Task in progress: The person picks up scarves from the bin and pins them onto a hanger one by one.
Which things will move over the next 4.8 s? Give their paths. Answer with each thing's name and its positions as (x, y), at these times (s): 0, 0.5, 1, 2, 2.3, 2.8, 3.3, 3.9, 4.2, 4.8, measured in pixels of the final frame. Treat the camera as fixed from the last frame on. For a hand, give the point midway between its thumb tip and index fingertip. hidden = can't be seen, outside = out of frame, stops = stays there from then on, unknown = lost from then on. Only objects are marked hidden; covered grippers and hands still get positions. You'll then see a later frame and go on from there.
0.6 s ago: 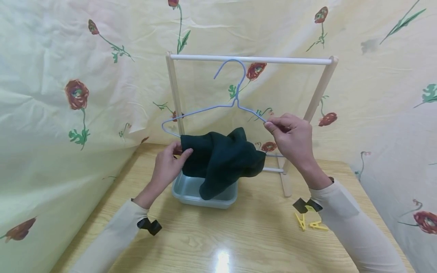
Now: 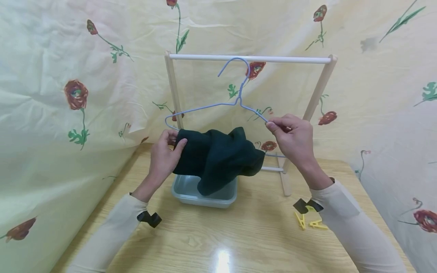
blue wire hanger: (238, 104) (236, 102) (231, 107) (226, 106) (224, 103) (227, 99) (226, 101) (229, 104) (231, 105) (229, 102)
dark green scarf: (218, 158) (219, 156) (219, 163) (221, 168) (218, 168) (225, 156) (226, 160) (219, 160) (223, 161) (216, 162)
left hand: (188, 137) (233, 164) (233, 146) (237, 146) (244, 157) (226, 143) (222, 143) (211, 130) (220, 138) (254, 162)
right hand: (274, 122) (272, 122) (267, 126) (261, 124) (259, 122) (263, 119) (263, 121) (266, 125) stops

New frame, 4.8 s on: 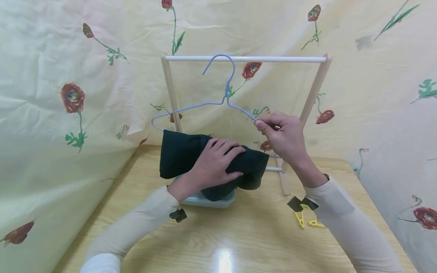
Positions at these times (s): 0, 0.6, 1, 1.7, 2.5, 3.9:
blue wire hanger: (225, 102) (218, 109) (214, 110) (213, 107) (209, 113) (209, 114)
dark green scarf: (213, 162) (213, 170) (214, 174) (212, 171) (214, 175) (215, 178)
left hand: (251, 162) (245, 149) (249, 145) (251, 159) (248, 144) (250, 159)
right hand: (263, 123) (256, 128) (252, 127) (252, 126) (248, 128) (247, 130)

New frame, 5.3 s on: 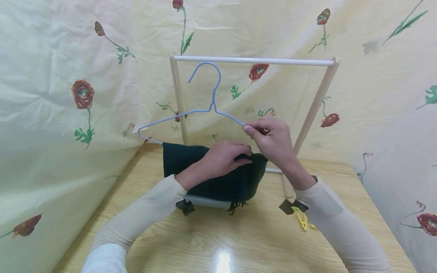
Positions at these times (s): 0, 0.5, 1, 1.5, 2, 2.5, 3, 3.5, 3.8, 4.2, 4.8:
blue wire hanger: (212, 110) (214, 110) (219, 106) (222, 107) (228, 106) (231, 105) (231, 106) (234, 106) (230, 107) (228, 106) (224, 110)
dark green scarf: (215, 174) (219, 176) (224, 172) (224, 170) (221, 169) (224, 167) (226, 167) (224, 169) (223, 169) (221, 169) (219, 169)
left hand: (259, 160) (258, 157) (240, 153) (228, 155) (223, 150) (220, 144) (217, 142) (217, 147) (218, 153) (236, 152) (240, 153)
right hand: (251, 128) (253, 127) (258, 124) (261, 124) (266, 125) (268, 123) (268, 124) (270, 124) (269, 123) (267, 122) (262, 127)

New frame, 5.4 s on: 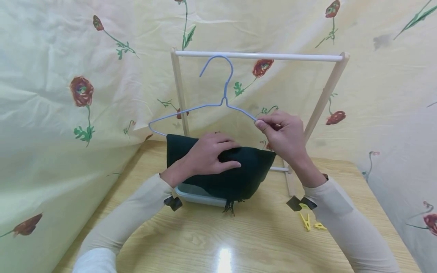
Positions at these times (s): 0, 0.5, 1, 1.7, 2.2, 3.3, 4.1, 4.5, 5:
blue wire hanger: (224, 105) (222, 104) (219, 107) (218, 107) (222, 107) (232, 109) (234, 110) (233, 112) (231, 114)
dark green scarf: (221, 168) (218, 169) (218, 171) (218, 171) (222, 173) (227, 173) stops
left hand: (248, 157) (252, 152) (255, 149) (252, 156) (229, 156) (215, 154) (212, 147) (203, 124) (206, 123)
right hand: (264, 121) (261, 123) (260, 124) (258, 123) (263, 122) (271, 124) (274, 125) (272, 126) (270, 128)

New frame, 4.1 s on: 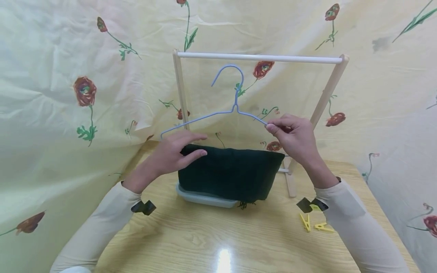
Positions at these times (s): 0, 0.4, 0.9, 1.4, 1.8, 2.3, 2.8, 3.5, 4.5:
left hand: (214, 147) (205, 124) (207, 124) (208, 127) (207, 127) (208, 127) (207, 133) (206, 131) (199, 124)
right hand: (274, 126) (272, 127) (271, 129) (272, 127) (272, 128) (274, 127) (276, 127) (274, 132) (307, 137)

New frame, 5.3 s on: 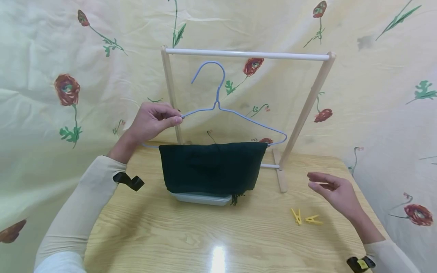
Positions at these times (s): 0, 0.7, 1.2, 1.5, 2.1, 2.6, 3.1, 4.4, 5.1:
yellow clothespin: (313, 220) (313, 220) (313, 220) (312, 219) (315, 213) (314, 201) (311, 187) (271, 149) (241, 139)
right hand: (317, 180) (323, 207) (321, 218) (321, 221) (325, 214) (326, 202) (324, 189) (286, 150) (251, 138)

